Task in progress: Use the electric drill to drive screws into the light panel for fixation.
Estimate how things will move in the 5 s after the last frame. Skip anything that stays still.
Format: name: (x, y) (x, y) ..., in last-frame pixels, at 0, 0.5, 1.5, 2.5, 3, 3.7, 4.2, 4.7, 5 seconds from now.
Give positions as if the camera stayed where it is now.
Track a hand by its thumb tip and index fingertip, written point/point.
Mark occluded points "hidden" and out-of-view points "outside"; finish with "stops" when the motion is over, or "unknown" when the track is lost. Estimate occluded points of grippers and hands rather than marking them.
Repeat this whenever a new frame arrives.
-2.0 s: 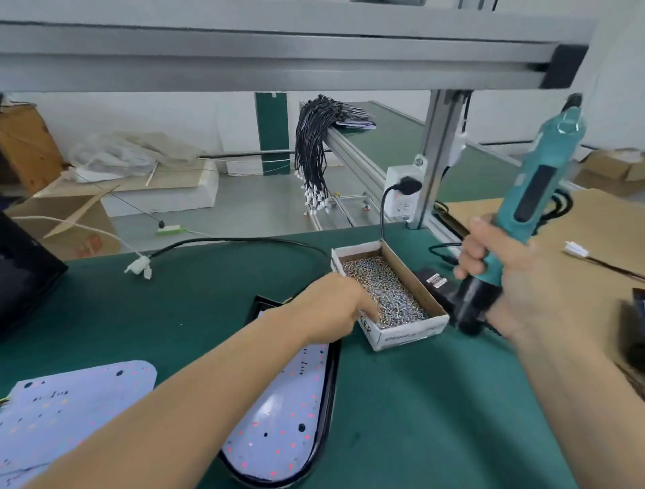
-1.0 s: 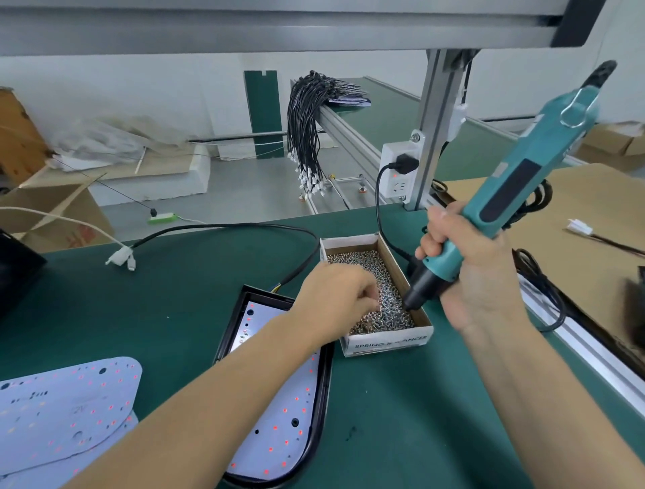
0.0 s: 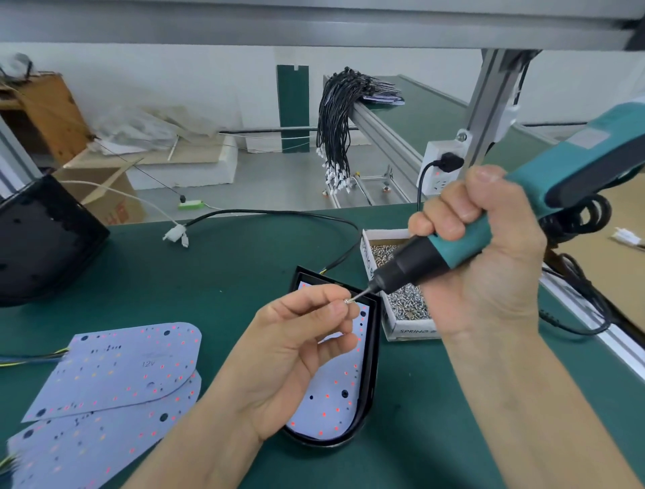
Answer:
teal electric screwdriver: (529, 197) (521, 201) (528, 227) (461, 243) (451, 236) (460, 230) (534, 209) (568, 213) (563, 213)
black casing with light panel and cable: (331, 363) (331, 363) (331, 363) (313, 369) (312, 368) (313, 362) (308, 354) stops
small silver screw: (348, 300) (348, 299) (360, 290) (350, 325) (350, 325) (344, 318) hidden hidden hidden
left hand: (348, 314)/(358, 304) (345, 313)/(352, 301) (316, 284)/(281, 247) (299, 327)/(288, 323) (303, 329)/(290, 323) (306, 326)/(291, 321) (289, 292)/(254, 251) (411, 297)/(417, 308) (406, 295)/(411, 306)
right hand: (460, 179)/(489, 204) (445, 187)/(481, 214) (468, 203)/(487, 227) (396, 251)/(418, 270) (440, 254)/(398, 256) (447, 240)/(415, 250) (535, 197)/(492, 205) (518, 184)/(535, 208) (505, 187)/(530, 213)

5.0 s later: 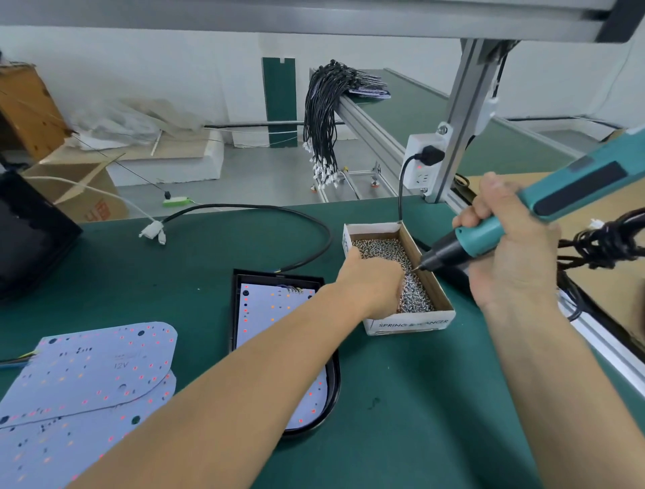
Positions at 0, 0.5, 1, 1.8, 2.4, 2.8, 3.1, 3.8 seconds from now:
teal electric screwdriver: (534, 205) (528, 208) (468, 204) (450, 221) (438, 221) (424, 221) (373, 224) (345, 218)
small silver screw: hidden (359, 265) (305, 279) (298, 273) (287, 269) (273, 280) (247, 303) (238, 305)
left hand: (386, 289)/(392, 300) (354, 257)/(358, 255) (303, 286)/(310, 281) (293, 277)/(300, 271) (289, 279)/(290, 262) (235, 274)/(212, 252) (263, 330)/(258, 327) (266, 327)/(259, 325)
right hand: (478, 179)/(503, 204) (487, 164)/(505, 200) (422, 164)/(435, 199) (403, 183)/(418, 214) (391, 182)/(407, 214) (374, 190)/(390, 219) (314, 213)/(336, 239) (284, 217)/(309, 235)

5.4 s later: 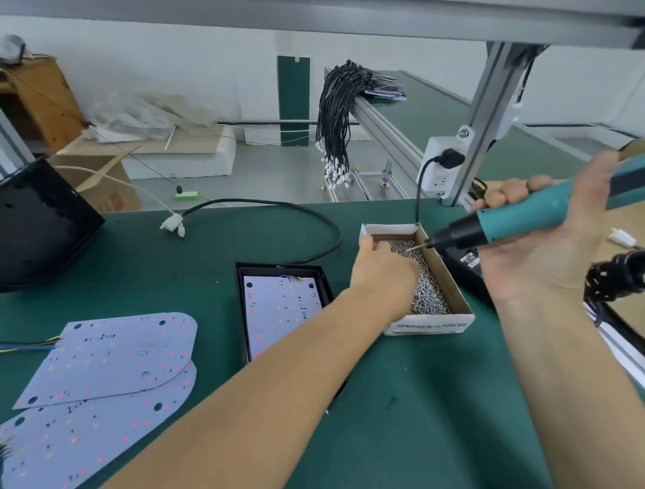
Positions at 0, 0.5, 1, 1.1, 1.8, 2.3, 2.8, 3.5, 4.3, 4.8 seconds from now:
teal electric screwdriver: hidden hidden hidden hidden (472, 214) (475, 211) (384, 207) (355, 223) (423, 197) (449, 193)
small silver screw: hidden hidden hidden hidden (311, 277) (303, 268) (295, 232) (297, 251) (280, 267) (291, 275)

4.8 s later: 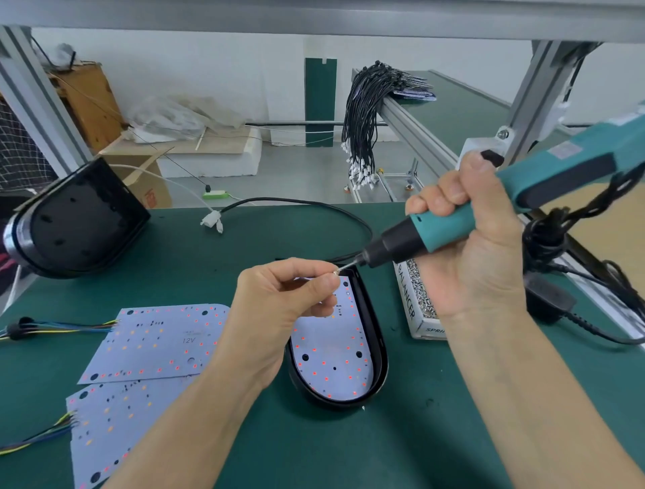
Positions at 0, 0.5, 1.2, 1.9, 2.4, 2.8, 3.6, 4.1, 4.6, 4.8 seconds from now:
teal electric screwdriver: (504, 194) (505, 195) (502, 211) (497, 219) (499, 225) (482, 277) (455, 266) (455, 265) (373, 293) (367, 290)
black casing with light panel and cable: (335, 334) (335, 334) (335, 334) (335, 334) (335, 334) (328, 332) (329, 331) (328, 330) (285, 298) (289, 306)
small silver screw: (337, 271) (336, 271) (337, 265) (331, 263) (336, 277) (341, 356) (332, 373) (331, 376) hidden hidden
left hand: (338, 282)/(343, 275) (336, 282)/(341, 276) (332, 268)/(338, 269) (334, 274)/(339, 257) (300, 276)/(286, 230) (321, 335)/(297, 304) (319, 336)/(300, 303) (324, 337)/(303, 304) (279, 310)/(261, 273) (282, 315)/(265, 279)
right hand: (460, 157)/(476, 190) (459, 157)/(478, 190) (457, 175)/(473, 204) (456, 179)/(465, 208) (454, 186)/(469, 215) (418, 263)/(443, 291) (386, 294)/(398, 285) (404, 339)/(394, 298) (355, 284)/(369, 266) (362, 292)/(373, 275)

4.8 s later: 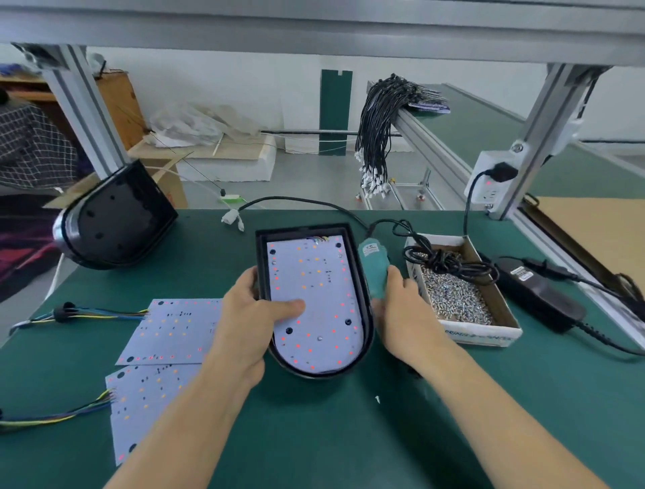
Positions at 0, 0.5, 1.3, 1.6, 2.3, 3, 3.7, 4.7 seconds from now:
teal electric screwdriver: (383, 292) (394, 308) stops
black casing with light panel and cable: (313, 300) (363, 339) (376, 334) (347, 291) (391, 235) outside outside outside
left hand: (304, 311)/(289, 277) (262, 233)/(266, 236) (222, 201)/(226, 209) (287, 253)/(299, 235) (390, 293)/(351, 211) outside/(636, 209) outside (462, 277)/(469, 248)
right hand: (378, 294)/(389, 278) (377, 324)/(365, 314) (390, 325)/(377, 315) (364, 281)/(358, 280) (409, 228)/(397, 220) outside outside outside

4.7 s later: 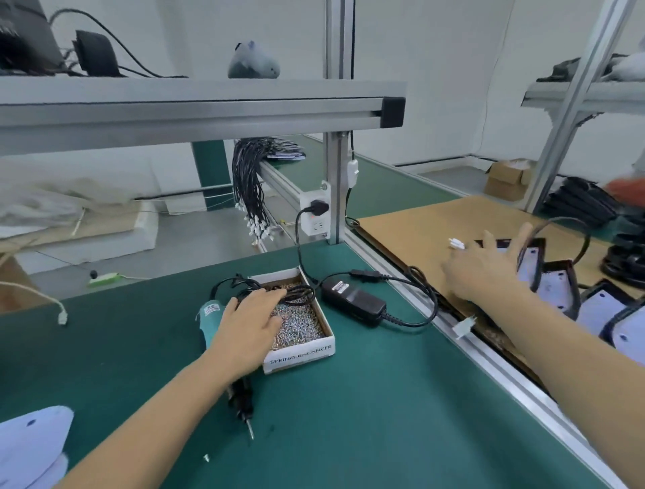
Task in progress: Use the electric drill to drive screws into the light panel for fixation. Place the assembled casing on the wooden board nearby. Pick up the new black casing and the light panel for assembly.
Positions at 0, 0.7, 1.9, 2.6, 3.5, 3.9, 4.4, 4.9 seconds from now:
black casing with light panel and cable: (514, 270) (436, 283) hidden hidden hidden hidden hidden hidden
empty black casing: outside outside outside (108, 428) (65, 444) (65, 444) (65, 444) (15, 377)
white light panel with cable: (28, 444) (28, 444) (28, 444) outside (282, 290) (209, 334) (271, 279) (278, 307)
left hand: (278, 308)/(284, 280) (97, 445)/(92, 346) outside outside outside (43, 338)/(67, 346) (69, 334)/(97, 284) (19, 349)/(16, 349)
right hand: (460, 263)/(459, 264) (158, 346)/(174, 315) outside (128, 381)/(137, 324) (157, 207)/(200, 250) (9, 298)/(10, 321) (133, 188)/(121, 206) (147, 209)/(130, 231)

